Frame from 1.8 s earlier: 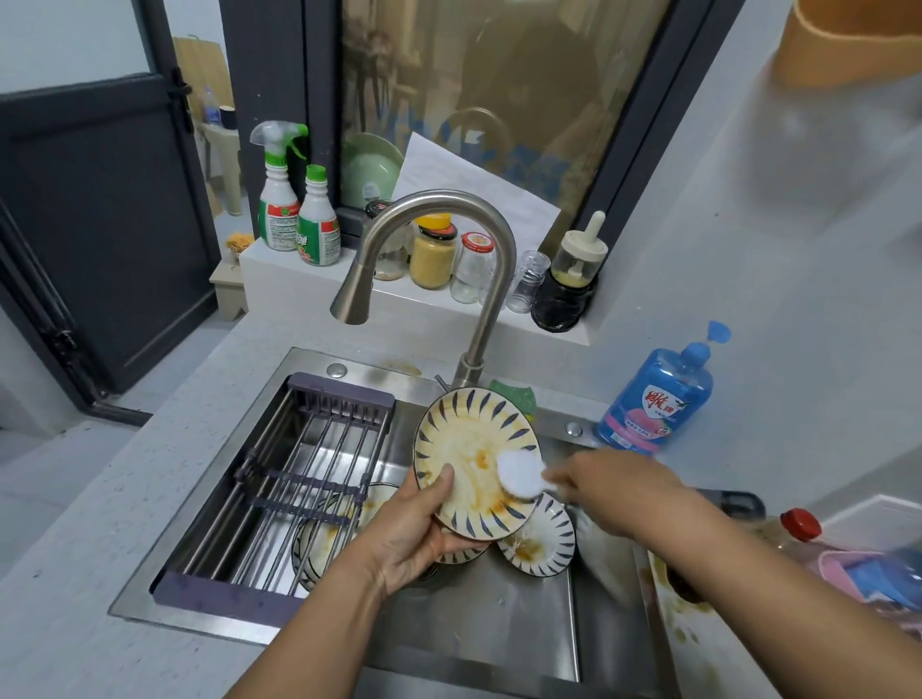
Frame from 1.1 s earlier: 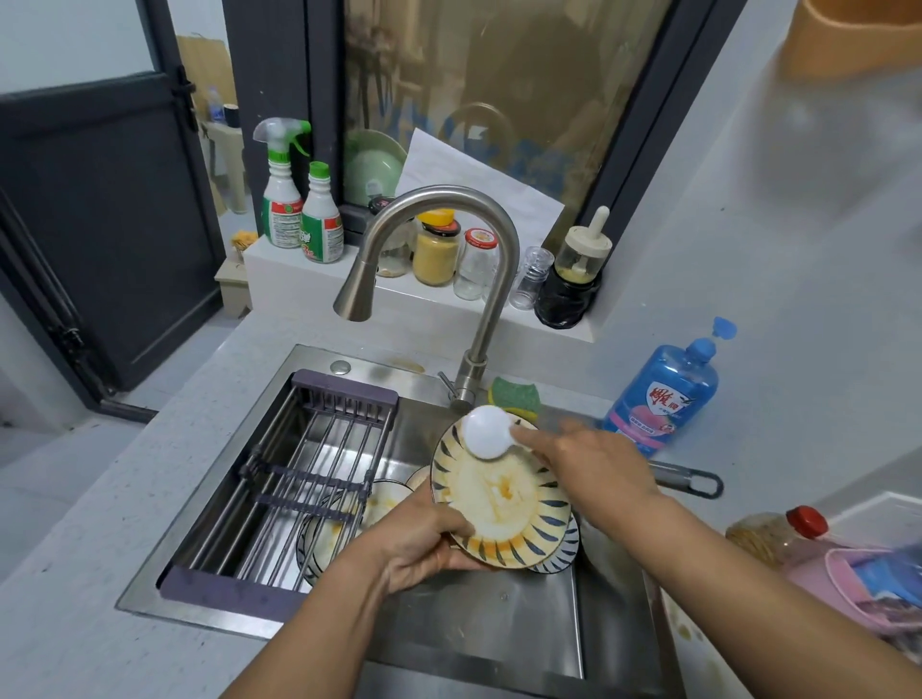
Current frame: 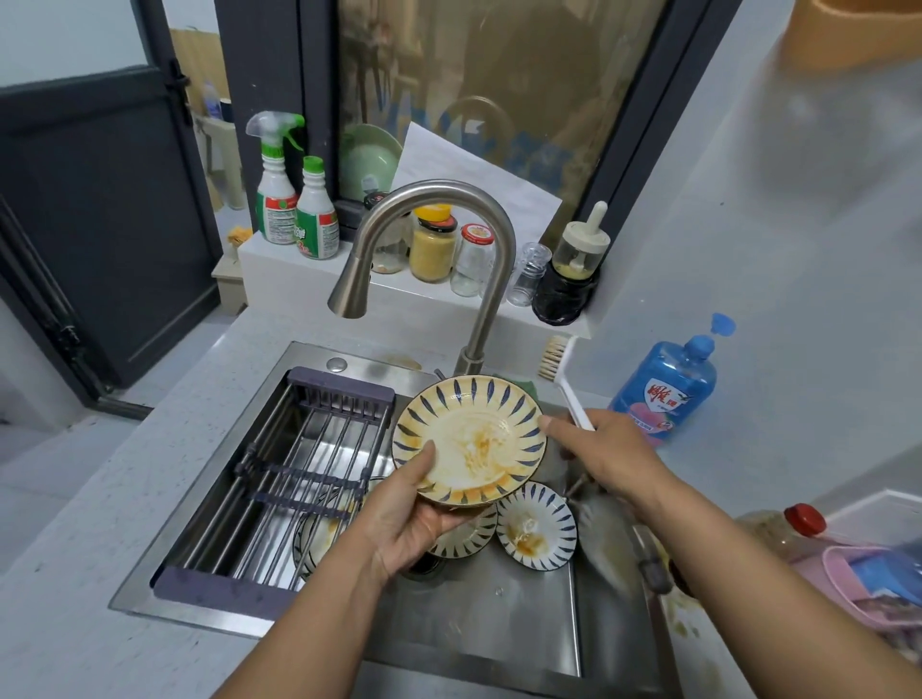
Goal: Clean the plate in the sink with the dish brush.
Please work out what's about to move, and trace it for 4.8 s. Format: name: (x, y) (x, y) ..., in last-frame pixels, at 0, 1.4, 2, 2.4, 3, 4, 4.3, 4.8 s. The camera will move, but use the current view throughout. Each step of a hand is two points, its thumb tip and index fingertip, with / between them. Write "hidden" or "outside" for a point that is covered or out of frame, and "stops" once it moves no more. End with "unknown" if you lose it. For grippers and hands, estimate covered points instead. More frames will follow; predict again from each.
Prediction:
blue-striped small plate: (470, 440) (488, 462) (482, 476) (474, 459) (500, 458) (487, 468) (488, 458) (479, 460)
white dish brush with gray handle: (583, 421) (578, 420) (530, 441) (590, 437) (620, 413) (562, 414) (538, 425) (548, 409)
left hand: (440, 451)/(462, 460) (493, 481)/(477, 435) (475, 493)/(477, 446) (474, 482)/(455, 433) (489, 484)/(477, 430) (484, 481)/(477, 448) (481, 464)/(469, 428) (474, 476)/(457, 438)
right hand: (543, 415)/(552, 431) (559, 409)/(547, 404) (511, 437)/(509, 432) (572, 427)/(555, 423) (576, 410)/(576, 404) (536, 410)/(514, 382) (520, 430)/(499, 397) (534, 402)/(510, 381)

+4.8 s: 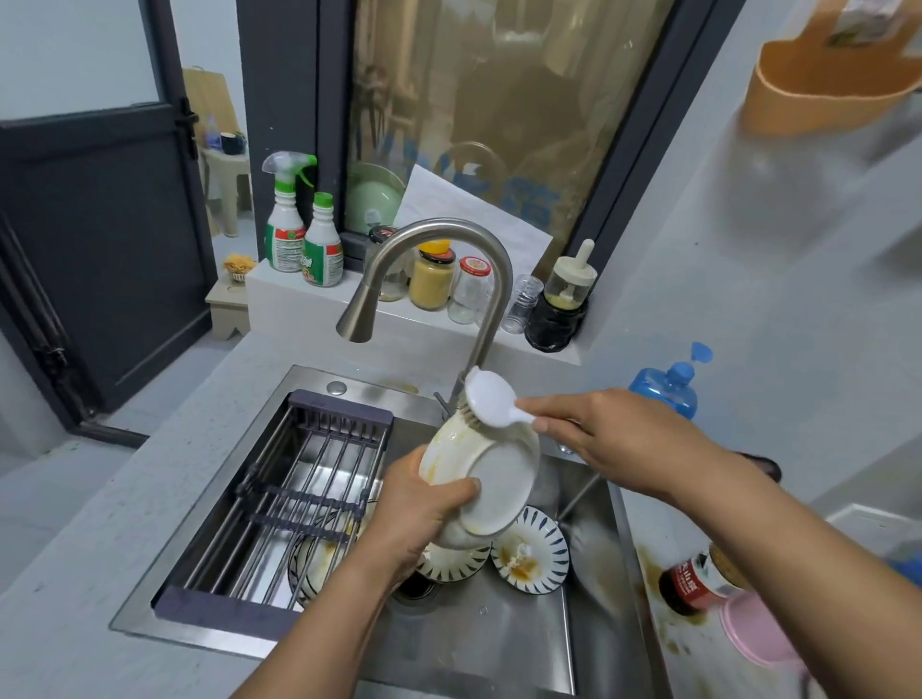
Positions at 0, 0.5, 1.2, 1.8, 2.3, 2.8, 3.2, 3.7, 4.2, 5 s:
blue-striped small plate: (481, 474) (474, 431) (478, 459) (480, 473) (444, 427) (466, 449) (445, 431) (458, 442) (478, 461) (484, 463)
white dish brush with gray handle: (547, 424) (590, 406) (545, 394) (514, 448) (574, 440) (561, 403) (570, 437) (583, 427) (530, 445) (565, 414)
left hand: (477, 489)/(460, 454) (457, 439)/(449, 408) (478, 475)/(461, 437) (473, 486)/(468, 455) (446, 450)/(420, 417) (464, 470)/(442, 431) (436, 436)/(431, 416) (440, 455)/(448, 436) (432, 431)/(466, 433) (449, 437)/(469, 437)
right hand: (535, 417)/(512, 398) (555, 399)/(553, 395) (527, 396)/(512, 363) (489, 445)/(475, 419) (560, 428)/(546, 425) (544, 391)/(529, 388) (553, 427)/(534, 417) (570, 417)/(550, 413) (509, 443)/(502, 428) (556, 398)/(545, 416)

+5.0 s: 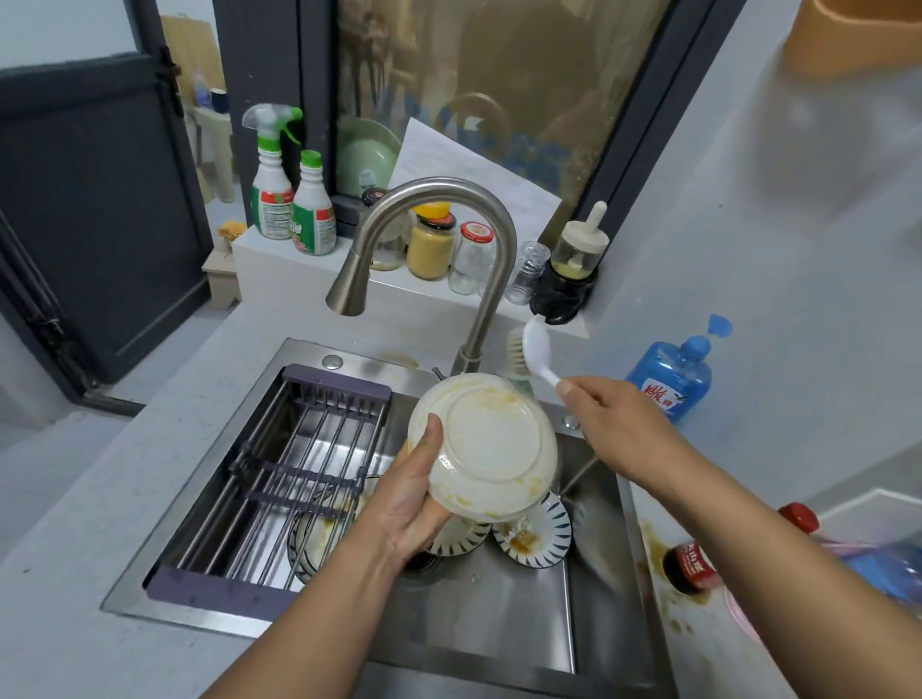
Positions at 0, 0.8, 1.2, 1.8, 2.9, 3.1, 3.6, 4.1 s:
blue-striped small plate: (483, 447) (503, 493) (472, 490) (451, 505) (455, 525) stops
blue-striped small plate: (534, 532) (534, 532) (534, 532) (534, 532) (534, 532) (525, 521) (537, 511) (490, 464)
white dish brush with gray handle: (571, 395) (541, 485) (548, 497) (549, 512) (557, 505) (557, 504) (562, 487) (540, 485)
left hand: (445, 418)/(467, 417) (504, 510)/(516, 495) (483, 525)/(512, 498) (447, 562)/(483, 512) (517, 541)/(525, 550) (512, 553)/(519, 554) (526, 544)/(532, 528) (460, 501)/(476, 477)
right hand: (561, 378)/(549, 396) (533, 465)/(522, 478) (534, 492)/(525, 498) (533, 502)/(526, 509) (542, 488)/(532, 494) (542, 487)/(533, 491) (551, 462)/(549, 484) (534, 483)/(514, 468)

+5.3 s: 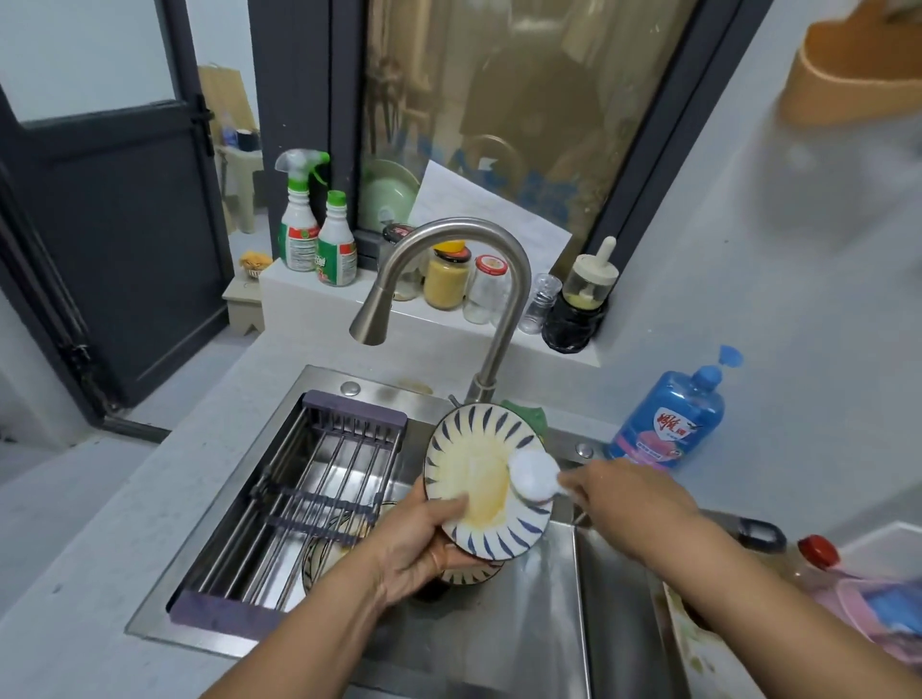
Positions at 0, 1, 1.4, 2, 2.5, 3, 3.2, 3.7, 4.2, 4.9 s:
blue-striped small plate: (487, 480) (503, 480) (513, 479) (480, 477) (516, 516) (469, 448) (478, 446) (509, 462) (475, 465) (473, 461)
white dish brush with gray handle: (582, 491) (573, 447) (545, 485) (543, 534) (534, 458) (554, 479) (587, 449) (579, 467) (549, 420) (572, 413)
left hand: (471, 511)/(469, 482) (487, 522)/(490, 489) (474, 477)/(508, 483) (475, 507)/(484, 498) (477, 566)/(501, 517) (443, 462)/(458, 460) (441, 457)/(471, 463) (521, 533)/(509, 438) (477, 479)/(468, 439) (478, 481)/(463, 435)
right hand: (586, 497)/(558, 488) (578, 463)/(541, 422) (552, 500)/(512, 457) (526, 534)/(500, 512) (560, 486)/(506, 452) (545, 473)/(529, 454) (544, 434)/(559, 457) (548, 449)/(550, 456) (543, 409)/(519, 392) (555, 412)/(537, 396)

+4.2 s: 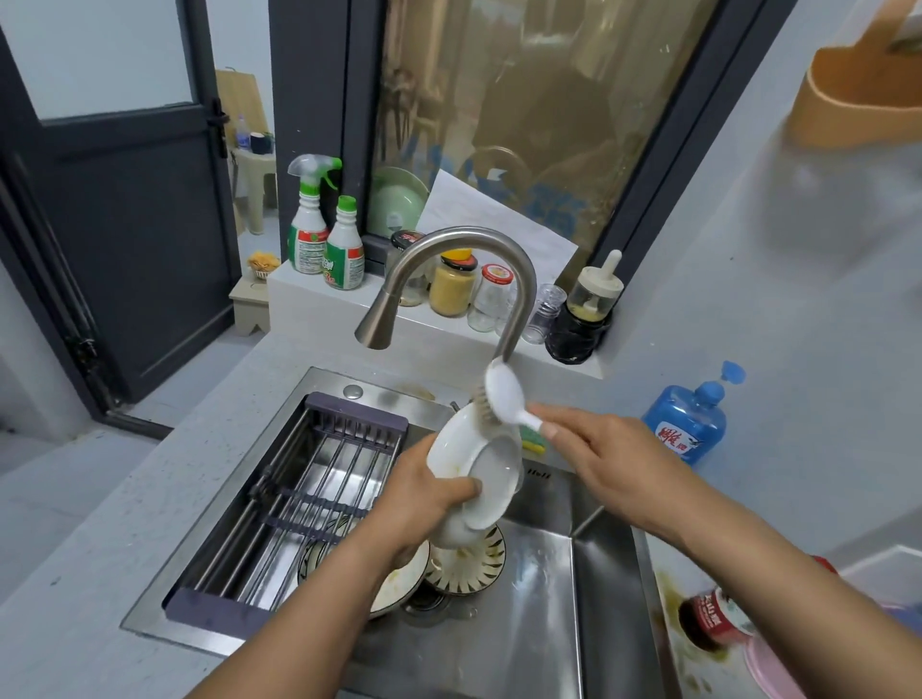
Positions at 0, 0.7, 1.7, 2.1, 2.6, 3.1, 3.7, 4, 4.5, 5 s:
blue-striped small plate: (477, 473) (477, 469) (442, 447) (464, 445) (493, 481) (471, 470) (434, 464) (446, 459) (476, 478) (476, 482)
white dish brush with gray handle: (552, 431) (575, 424) (562, 477) (577, 426) (565, 426) (568, 429) (517, 519) (575, 458) (531, 469) (555, 453)
left hand: (478, 487)/(470, 447) (479, 489)/(465, 442) (433, 446)/(434, 437) (452, 469)/(456, 436) (479, 498)/(482, 451) (462, 485)/(450, 449) (426, 454)/(434, 455) (445, 460)/(439, 451) (444, 446)/(465, 451) (448, 461)/(462, 455)
right hand: (545, 419)/(522, 401) (557, 422)/(540, 406) (547, 476)/(532, 441) (549, 410)/(542, 413) (528, 457)/(514, 401) (550, 421)/(533, 411) (481, 514)/(472, 491) (554, 454)/(536, 434) (505, 467)/(494, 447) (531, 445)/(519, 435)

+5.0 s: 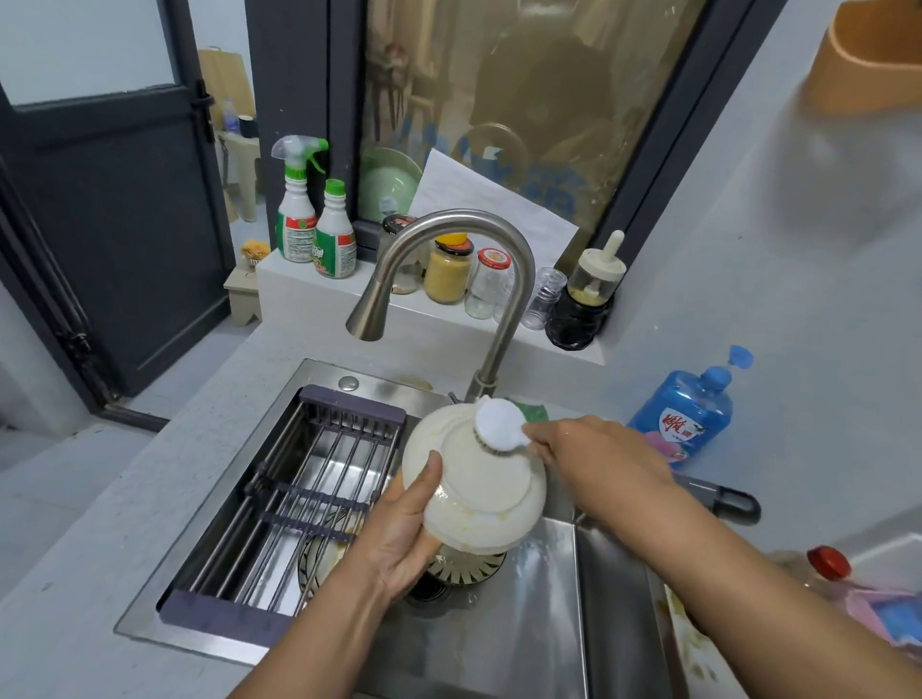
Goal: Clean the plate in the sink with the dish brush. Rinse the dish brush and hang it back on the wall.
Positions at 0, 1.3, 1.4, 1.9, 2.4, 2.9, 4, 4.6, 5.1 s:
blue-striped small plate: (474, 477) (478, 527) (474, 527) (469, 531) stops
white dish brush with gray handle: (556, 447) (575, 553) (571, 552) (567, 555) (545, 519) (519, 467) (592, 494) (593, 537) (554, 544)
steel gooseneck faucet: (477, 221) (477, 221) (477, 221) (477, 221) (477, 221) (477, 221) (520, 299) (585, 272) (582, 277)
left hand: (443, 456)/(459, 449) (488, 562)/(513, 542) (479, 564)/(507, 538) (458, 582)/(498, 547) (433, 489)/(434, 480) (366, 403)/(371, 414) (483, 369)/(483, 360) (590, 385)/(549, 389) (461, 389)/(457, 394)
right hand: (530, 439)/(518, 428) (557, 522)/(542, 521) (551, 519)/(537, 526) (551, 523)/(534, 524) (526, 513)/(528, 535) (496, 463)/(488, 465) (582, 477)/(570, 484) (605, 506)/(598, 513) (562, 511)/(555, 520)

